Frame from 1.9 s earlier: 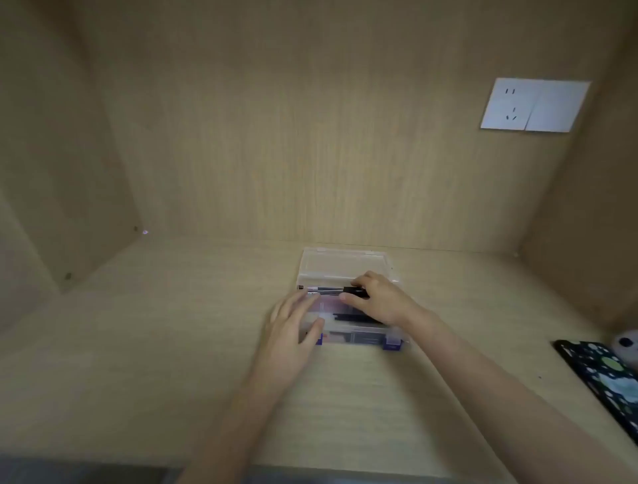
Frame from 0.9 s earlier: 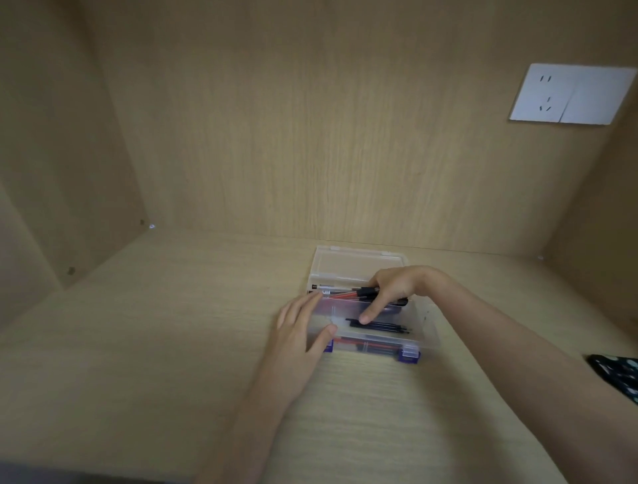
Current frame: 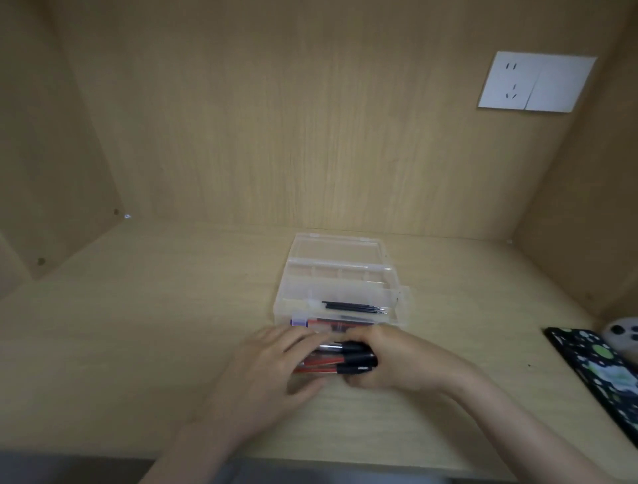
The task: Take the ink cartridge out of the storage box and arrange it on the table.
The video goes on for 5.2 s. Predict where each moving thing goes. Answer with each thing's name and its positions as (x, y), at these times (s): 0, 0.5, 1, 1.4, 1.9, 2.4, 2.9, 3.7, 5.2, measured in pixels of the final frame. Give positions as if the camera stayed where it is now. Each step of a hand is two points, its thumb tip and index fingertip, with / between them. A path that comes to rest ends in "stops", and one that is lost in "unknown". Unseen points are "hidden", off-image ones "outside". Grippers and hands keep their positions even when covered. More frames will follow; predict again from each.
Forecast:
bunch of black-capped pens: (327, 357) (335, 376) (338, 377) (349, 375) (344, 375) (358, 375) stops
clear pen with black grip: hidden hidden hidden hidden hidden (328, 377) (322, 378) (324, 372) (323, 335)
clear pen cap with black clip: hidden hidden hidden hidden hidden hidden hidden (375, 376) (388, 396)
left hand: (326, 377)/(330, 337) (329, 383)/(334, 339) (324, 376)/(334, 346) (331, 377)/(339, 343) (332, 386)/(344, 354) (368, 392)/(367, 365) (369, 373)/(364, 371) (356, 377)/(356, 365) (359, 336)/(352, 326)
right hand: (350, 375)/(344, 367) (343, 409)/(335, 337) (351, 401)/(347, 335) (350, 399)/(347, 331) (381, 419)/(387, 405) (370, 384)/(372, 380) (371, 376)/(368, 380) (385, 390)/(383, 369) (366, 334)/(357, 333)

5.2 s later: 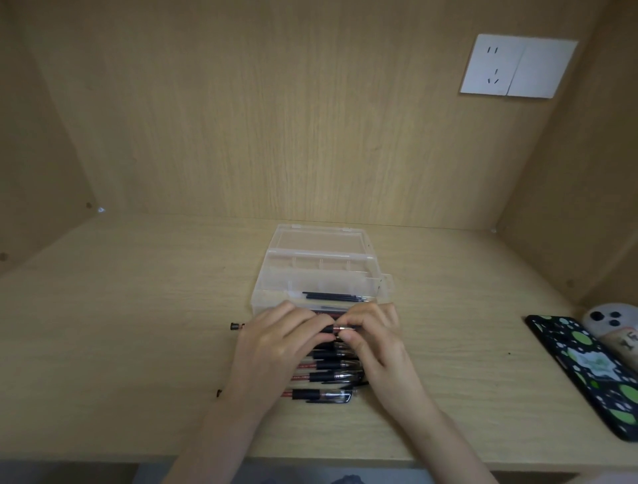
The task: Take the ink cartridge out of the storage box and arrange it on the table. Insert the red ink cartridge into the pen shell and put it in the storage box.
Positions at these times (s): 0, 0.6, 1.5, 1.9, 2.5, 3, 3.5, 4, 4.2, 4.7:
small metal pen tip: hidden hidden (347, 326) (365, 320) (368, 350) (367, 347) stops
red ink cartridge: hidden hidden hidden (340, 325) (343, 326) (341, 326) (369, 312) (418, 361) (392, 358) (392, 358)
right hand: (341, 325)/(333, 325) (339, 330)/(334, 317) (343, 327)/(341, 320) (357, 322)/(355, 315) (367, 359)/(365, 348) (348, 334)/(341, 323) (411, 290)/(400, 291) (412, 309)/(415, 319) (418, 301)/(414, 308) (332, 296)/(350, 315)

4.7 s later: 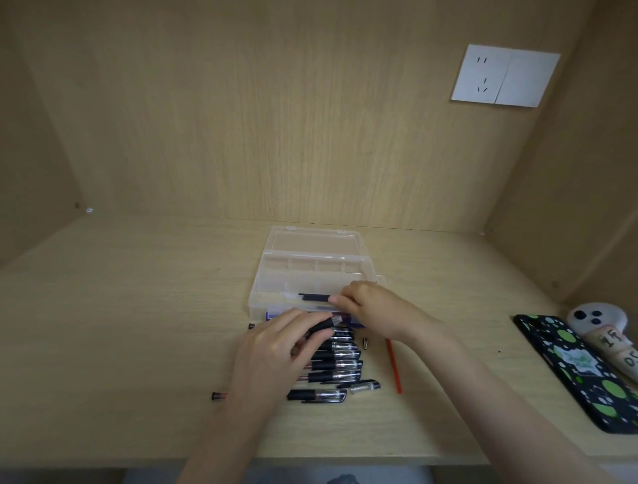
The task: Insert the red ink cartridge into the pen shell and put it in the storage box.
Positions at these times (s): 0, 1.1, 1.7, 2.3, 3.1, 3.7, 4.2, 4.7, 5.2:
clear pen with black grip: (302, 323) (300, 322) (299, 326) (298, 328) (297, 328) (296, 327) (293, 324) stops
red ink cartridge: hidden (338, 287) (383, 305) (380, 306) (377, 305) (377, 304) (386, 289) (373, 301) (375, 303)
left hand: (332, 327)/(333, 313) (328, 325)/(329, 310) (326, 325)/(326, 310) (326, 327)/(327, 311) (326, 327)/(325, 311) (324, 325)/(324, 309) (322, 322)/(322, 308) (314, 317)/(319, 303) (314, 320)/(317, 305)
right hand: (329, 297)/(346, 316) (357, 282)/(357, 273) (406, 298)/(402, 302) (410, 300)/(401, 297) (398, 290)/(399, 297) (400, 294)/(403, 297) (411, 288)/(405, 285) (399, 295)/(396, 294) (397, 298)/(399, 296)

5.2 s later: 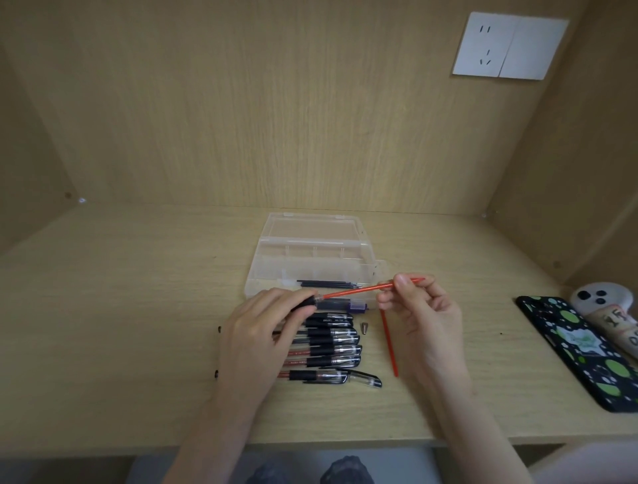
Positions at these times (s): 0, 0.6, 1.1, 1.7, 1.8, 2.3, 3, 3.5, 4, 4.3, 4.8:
clear pen with black grip: (285, 308) (293, 313) (292, 314) (292, 314) (292, 313) (293, 317) (296, 320) (294, 321) (295, 323) (297, 322) (295, 315)
small metal pen tip: (364, 327) (364, 327) (366, 329) (365, 327) (367, 309) (352, 307) (333, 313) (335, 315) (336, 317) (338, 315) hidden
red ink cartridge: (374, 287) (335, 303) (334, 304) (335, 304) (335, 304) (335, 309) hidden hidden hidden hidden hidden
left hand: (311, 306)/(314, 290) (321, 311)/(322, 295) (323, 310)/(324, 295) (322, 311)/(323, 294) (321, 311)/(324, 295) (325, 315)/(326, 300) (327, 319)/(327, 305) (329, 321)/(330, 307) (329, 322)/(330, 310) (328, 322)/(328, 307) (323, 313)/(324, 299)
right hand: (397, 282)/(398, 279) (362, 317)/(367, 315) (357, 328)/(368, 315) (359, 329)/(369, 327) (363, 315)/(368, 311) (343, 316)/(343, 302) (330, 314)/(331, 313) (335, 317)/(334, 312) (337, 317)/(338, 320) (340, 310)/(336, 317) (355, 357)/(364, 349)

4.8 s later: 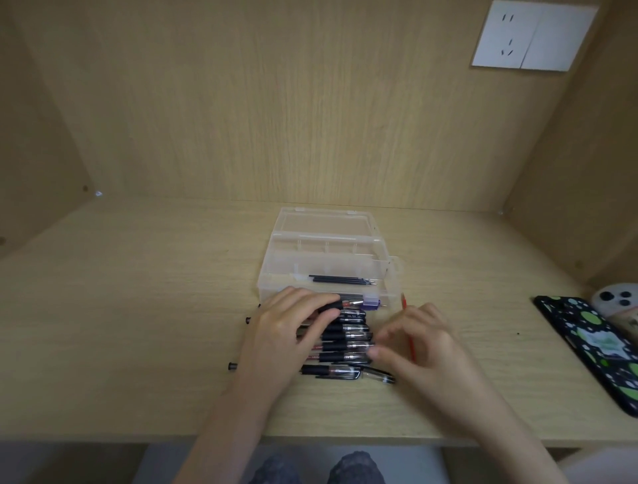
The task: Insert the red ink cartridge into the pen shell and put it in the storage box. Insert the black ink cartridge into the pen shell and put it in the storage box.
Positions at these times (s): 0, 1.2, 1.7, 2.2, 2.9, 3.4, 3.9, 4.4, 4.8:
clear pen with black grip: (309, 309) (310, 314) (314, 317) (319, 321) (345, 234) (317, 269) stops
clear pen cap with black clip: (377, 375) (381, 303) (363, 310) (366, 315) (382, 230) hidden hidden hidden hidden
clear pen with black grip: (297, 370) (297, 370) (297, 370) (297, 370) (297, 370) (295, 370) (303, 348) (297, 354) (296, 346)
clear pen cap with black clip: hidden hidden hidden hidden (343, 378) (343, 377) (349, 347) (353, 353) (366, 377)
left hand: (337, 308)/(337, 295) (339, 313)/(340, 299) (339, 317)/(343, 303) (345, 322)/(348, 310) (322, 324)/(329, 313) (342, 387)/(337, 366) (341, 357)/(333, 341) (348, 355)/(343, 351) (333, 349)/(333, 334)
right hand: (369, 353)/(377, 345) (378, 302)/(368, 299) (357, 310)/(347, 304) (359, 317)/(350, 312) (377, 229)/(370, 226) (363, 246)/(352, 240) (340, 355)/(340, 345) (348, 355)/(346, 352) (361, 388)/(362, 367)

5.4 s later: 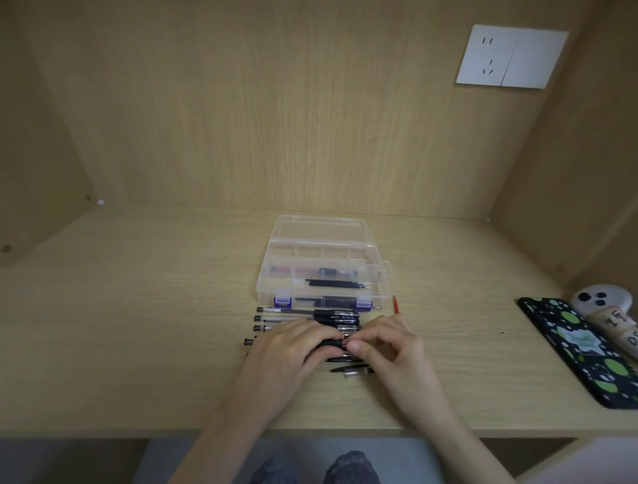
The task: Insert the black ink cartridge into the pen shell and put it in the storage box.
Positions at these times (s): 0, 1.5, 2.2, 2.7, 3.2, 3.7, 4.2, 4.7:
small metal pen tip: (348, 343) (371, 336) (370, 355) (372, 361) stops
red ink cartridge: hidden (352, 338) (350, 335) (350, 330) (431, 326) (404, 339) stops
left hand: (345, 345)/(342, 335) (341, 342)/(341, 332) (341, 338)/(343, 328) (341, 334)/(341, 324) stops
right hand: (341, 346)/(344, 348) (363, 344)/(365, 331) (368, 361)/(367, 352) (357, 333)/(357, 327) (440, 277)/(436, 288) (413, 281)/(408, 288) (338, 279)/(347, 297) (335, 280)/(349, 298)

